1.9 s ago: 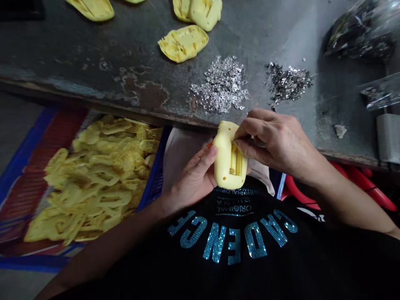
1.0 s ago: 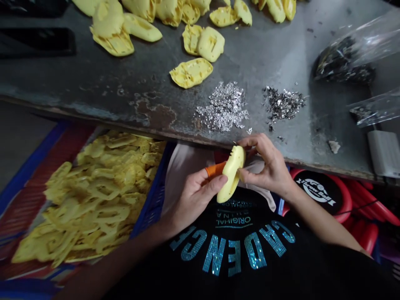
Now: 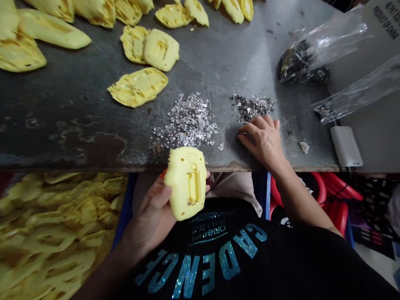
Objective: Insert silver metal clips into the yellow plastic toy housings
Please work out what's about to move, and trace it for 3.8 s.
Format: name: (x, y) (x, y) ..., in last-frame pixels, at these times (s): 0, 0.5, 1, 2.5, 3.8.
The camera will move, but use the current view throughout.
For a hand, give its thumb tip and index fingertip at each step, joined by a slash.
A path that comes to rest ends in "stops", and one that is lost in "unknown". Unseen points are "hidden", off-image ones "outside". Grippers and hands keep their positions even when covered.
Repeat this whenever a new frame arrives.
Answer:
yellow plastic toy housing: (187, 182) (185, 185) (183, 182) (194, 188) (208, 212)
left hand: (173, 179)/(192, 163) (168, 181)/(189, 166) (166, 180)/(190, 163) (176, 188)/(199, 168) (192, 201)/(219, 185)
right hand: (240, 134)/(241, 133) (243, 141)/(238, 139) (238, 114)/(236, 119) (240, 148)/(237, 147) (222, 211)/(215, 208)

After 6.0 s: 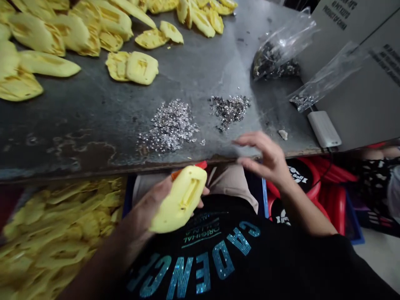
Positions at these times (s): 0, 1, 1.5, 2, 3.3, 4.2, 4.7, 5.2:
yellow plastic toy housing: (180, 200) (181, 191) (179, 206) (187, 206) hidden (187, 207) (182, 203) hidden
small silver metal clip: hidden (232, 135) (192, 173) (192, 176) (190, 181) hidden hidden hidden
left hand: (170, 175)/(200, 177) (177, 167)/(201, 168) (173, 173)/(204, 175) (174, 178)/(202, 169) unknown
right hand: (233, 162)/(229, 145) (235, 139)/(234, 139) (200, 177)/(195, 176) (202, 180)/(188, 181) (207, 184)/(186, 184) (200, 185)/(199, 174) (202, 179)/(203, 168) (199, 152)/(201, 153)

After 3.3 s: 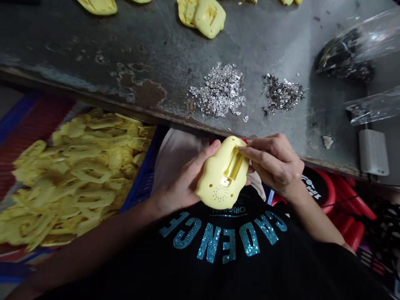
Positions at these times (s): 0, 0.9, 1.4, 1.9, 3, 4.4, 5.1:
yellow plastic toy housing: hidden (230, 171) (226, 167) hidden (224, 163) (220, 161) (210, 132)
right hand: (250, 158)/(237, 149) (244, 156)/(244, 146) (244, 152)/(246, 142) (242, 126)/(240, 128) (242, 149)/(246, 155) (225, 154)/(225, 131) (245, 96)/(243, 91)

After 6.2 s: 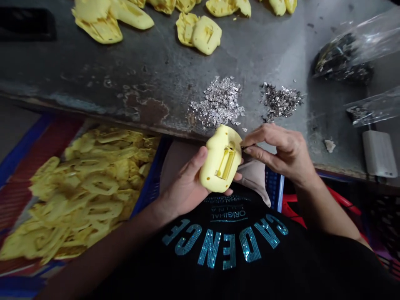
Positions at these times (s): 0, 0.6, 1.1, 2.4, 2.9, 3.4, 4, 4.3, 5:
yellow plastic toy housing: (221, 159) (223, 169) (223, 166) hidden hidden hidden hidden hidden hidden
yellow plastic toy housing: (207, 35) (207, 35) (207, 35) (197, 27) (154, 84) (203, 214) hidden hidden hidden
left hand: (205, 144)/(234, 149) (210, 156)/(234, 156) (209, 155)/(233, 153) unknown
right hand: (245, 151)/(243, 150) (240, 165)/(236, 166) (245, 161)/(235, 161) (197, 51)/(200, 39) (181, 118)/(175, 107) (247, 217)/(232, 213) (269, 129)/(266, 128) (278, 136)/(275, 135) (285, 142)/(281, 140)

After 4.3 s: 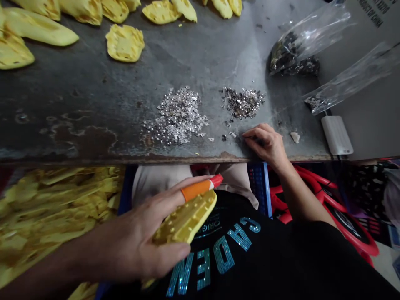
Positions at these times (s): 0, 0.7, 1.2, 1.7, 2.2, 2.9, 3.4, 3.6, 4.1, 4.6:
yellow plastic toy housing: hidden hidden (191, 184) (190, 202) (190, 205) (185, 209) (191, 206) (196, 210) (192, 211) (126, 180)
small silver metal clip: hidden (246, 142) (239, 147) (206, 169) (210, 173) (205, 173) hidden hidden hidden hidden
right hand: (247, 138)/(244, 138) (254, 143)/(250, 142) (240, 151)/(240, 150) (214, 177)/(206, 177) (217, 180)/(210, 179) (218, 179)/(205, 174) (215, 179)/(207, 166) (213, 184)/(209, 170) (213, 181)/(211, 170) (203, 153)/(202, 150)

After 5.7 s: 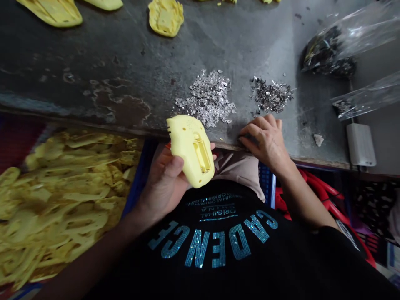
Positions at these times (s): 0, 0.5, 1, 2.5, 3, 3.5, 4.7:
yellow plastic toy housing: (192, 151) (197, 155) (209, 164) (224, 178) (224, 179) (226, 180) (195, 151)
left hand: (174, 152)/(199, 136) (187, 159)/(200, 136) (189, 157)/(217, 149) (210, 166)/(230, 160) (207, 167)/(234, 160) (212, 171)/(232, 159) (182, 152)/(193, 126)
right hand: (241, 136)/(242, 137) (241, 149)/(242, 152) (237, 162)/(241, 161) (232, 173)/(224, 171) (237, 172)/(221, 169) (238, 171)/(228, 164) (235, 94)/(230, 91)

